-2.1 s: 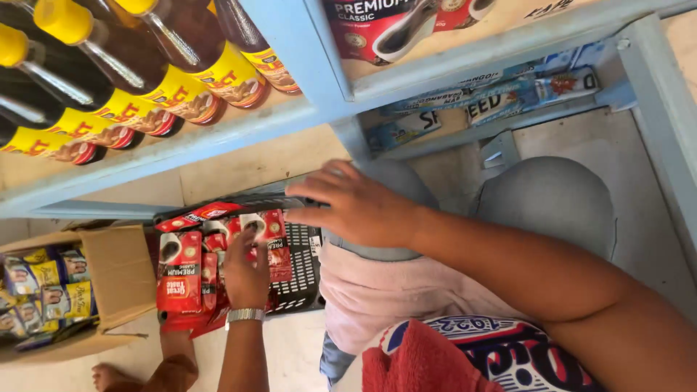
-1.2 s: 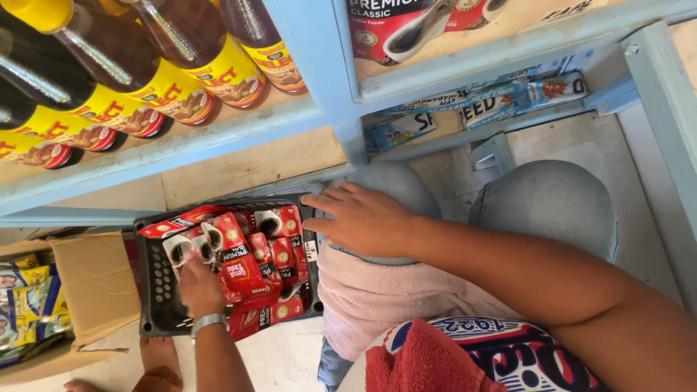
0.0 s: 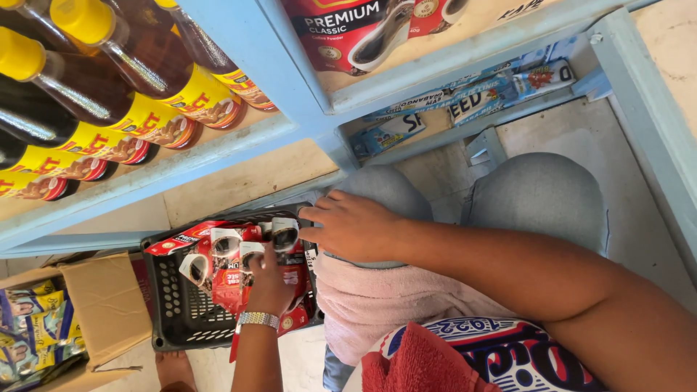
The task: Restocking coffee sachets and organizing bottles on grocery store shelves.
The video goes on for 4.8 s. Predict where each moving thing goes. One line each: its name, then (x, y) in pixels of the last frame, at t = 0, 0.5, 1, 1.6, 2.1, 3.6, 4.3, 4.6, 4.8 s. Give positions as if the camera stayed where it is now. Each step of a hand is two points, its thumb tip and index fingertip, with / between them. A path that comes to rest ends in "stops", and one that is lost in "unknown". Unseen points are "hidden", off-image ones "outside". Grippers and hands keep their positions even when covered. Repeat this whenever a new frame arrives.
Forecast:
red Great Taste coffee pouch: (259, 274) (280, 228) (277, 231) (307, 217) (423, 62) outside outside outside outside
left hand: (283, 278)/(267, 240) (270, 256)/(263, 221) (276, 233)/(266, 220) (271, 285)/(243, 217) (390, 149)/(376, 121) outside (599, 29)/(573, 22) (601, 30)/(566, 15) (600, 28)/(567, 14)
right hand: (323, 253)/(306, 235) (327, 247)/(286, 210) (321, 240)/(289, 194) (357, 186)/(351, 173) (472, 82)/(478, 55) (582, 26)/outside (574, 50)/(548, 36) (567, 56)/(550, 29) (568, 51)/(560, 11)

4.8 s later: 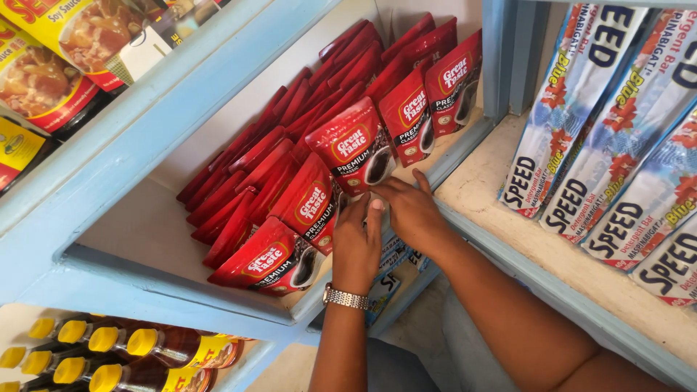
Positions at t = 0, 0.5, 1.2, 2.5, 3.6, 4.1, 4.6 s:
red Great Taste coffee pouch: (353, 149) (355, 150) (345, 117) stops
red Great Taste coffee pouch: hidden hidden hidden outside outside (326, 264) (374, 170)
left hand: (377, 201)/(368, 193) (376, 209)/(369, 196) outside outside outside (284, 318)/(274, 301) (343, 192)/(342, 182)
right hand: (389, 202)/(371, 187) (394, 196)/(382, 170) (370, 198)/(365, 177) outside (290, 344)/(288, 339) (355, 227)/(342, 210) (388, 179)/(414, 145)

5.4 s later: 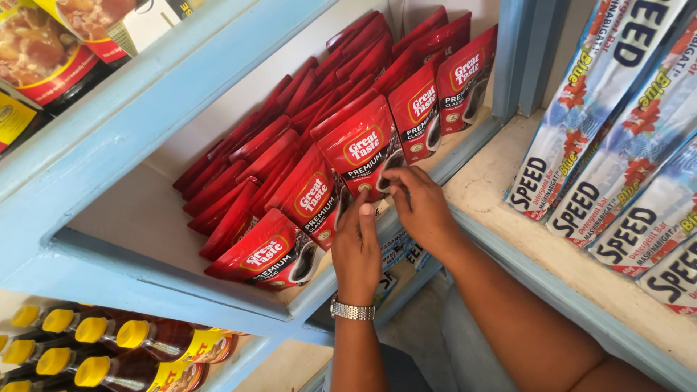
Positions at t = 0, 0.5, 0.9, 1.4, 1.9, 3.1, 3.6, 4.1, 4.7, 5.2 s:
red Great Taste coffee pouch: hidden hidden hidden hidden outside outside outside outside (351, 242) (371, 185)
left hand: (367, 206)/(366, 191) (364, 209)/(367, 194) (369, 209)/(366, 189) (339, 266)/(328, 239) outside outside outside outside/(252, 390) (322, 270)/(309, 249) (351, 209)/(352, 208)
right hand: (394, 188)/(388, 173) (403, 200)/(390, 191) (404, 198)/(392, 180) (401, 193)/(397, 184) (312, 287)/(310, 287) outside outside (293, 333)/(284, 329) (359, 230)/(358, 191) (393, 181)/(413, 155)

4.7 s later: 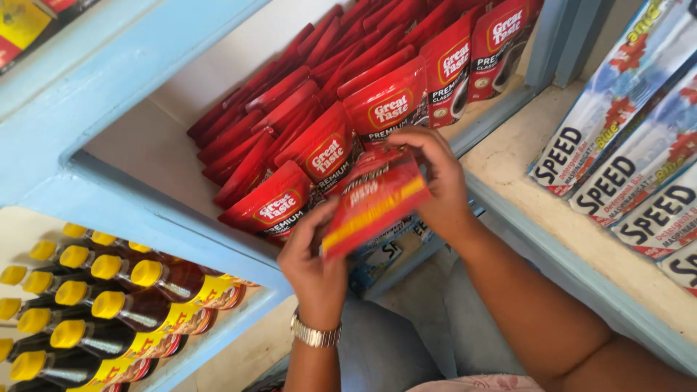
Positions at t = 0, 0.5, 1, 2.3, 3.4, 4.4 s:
red Great Taste coffee pouch: (376, 198) (397, 143) (422, 103) (408, 98) hidden hidden
left hand: (343, 225)/(330, 202) (376, 165)/(377, 166) (411, 130)/(404, 135) (450, 139)/(402, 102) outside outside
right hand: (384, 186)/(388, 142) (423, 140)/(449, 111) (429, 141)/(440, 102) (444, 126)/(454, 93) outside outside

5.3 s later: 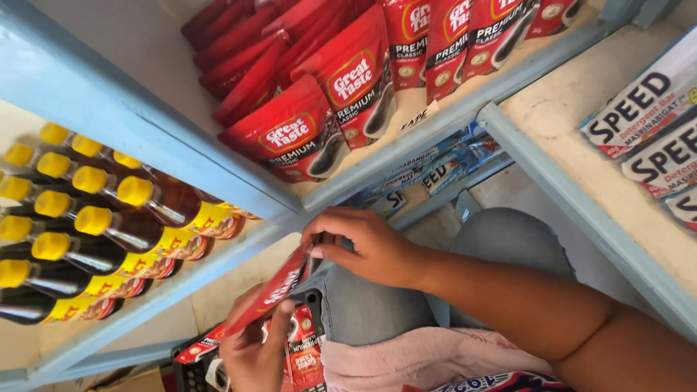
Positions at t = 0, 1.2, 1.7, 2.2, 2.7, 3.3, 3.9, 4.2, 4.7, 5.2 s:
red Great Taste coffee pouch: (272, 289) (370, 101) (398, 76) (407, 69) (417, 58) (414, 71) (411, 72) (411, 70) (432, 69) (405, 83)
left hand: (289, 309)/(270, 290) (360, 178)/(339, 144) (398, 166)/(366, 117) (400, 166)/(355, 112) (407, 153)/(378, 105) (397, 143)/(371, 110) (399, 126)/(361, 95) (412, 130)/(364, 93) (411, 112)/(388, 91) (378, 233)/(369, 204)
right hand: (314, 254)/(307, 239) (368, 181)/(381, 120) (379, 171)/(393, 112) (385, 167)/(405, 97) (402, 147)/(412, 92) (457, 106)/(456, 94) (449, 109)/(448, 115) (445, 111)/(448, 118) (455, 111)/(461, 115) (367, 186)/(380, 162)

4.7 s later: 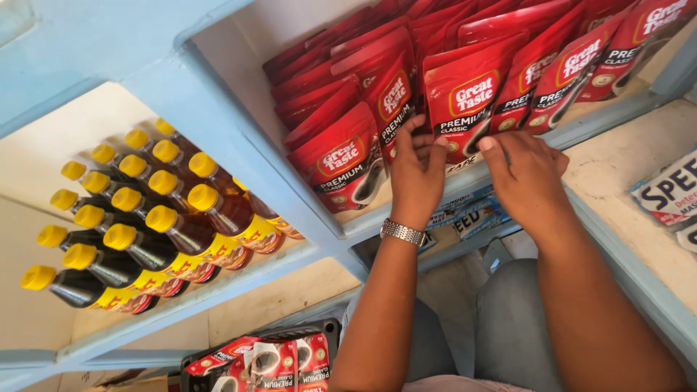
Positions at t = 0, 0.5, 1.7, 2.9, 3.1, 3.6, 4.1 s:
red Great Taste coffee pouch: (466, 103) (442, 113) stops
red Great Taste coffee pouch: (313, 365) (313, 365) (287, 350) (275, 312) (296, 258) (363, 173) (380, 123)
left hand: (442, 140)/(422, 119) (400, 249)/(395, 221) (301, 358)/(269, 339) (271, 328)/(227, 298) (321, 309)/(290, 286) (360, 216)/(354, 212) (375, 177)/(344, 151)
right hand: (485, 144)/(489, 148) (398, 203)/(413, 182) (315, 345)/(293, 327) (334, 282)/(321, 276) (346, 242)/(345, 234) (390, 190)/(392, 167) (389, 197)/(395, 152)

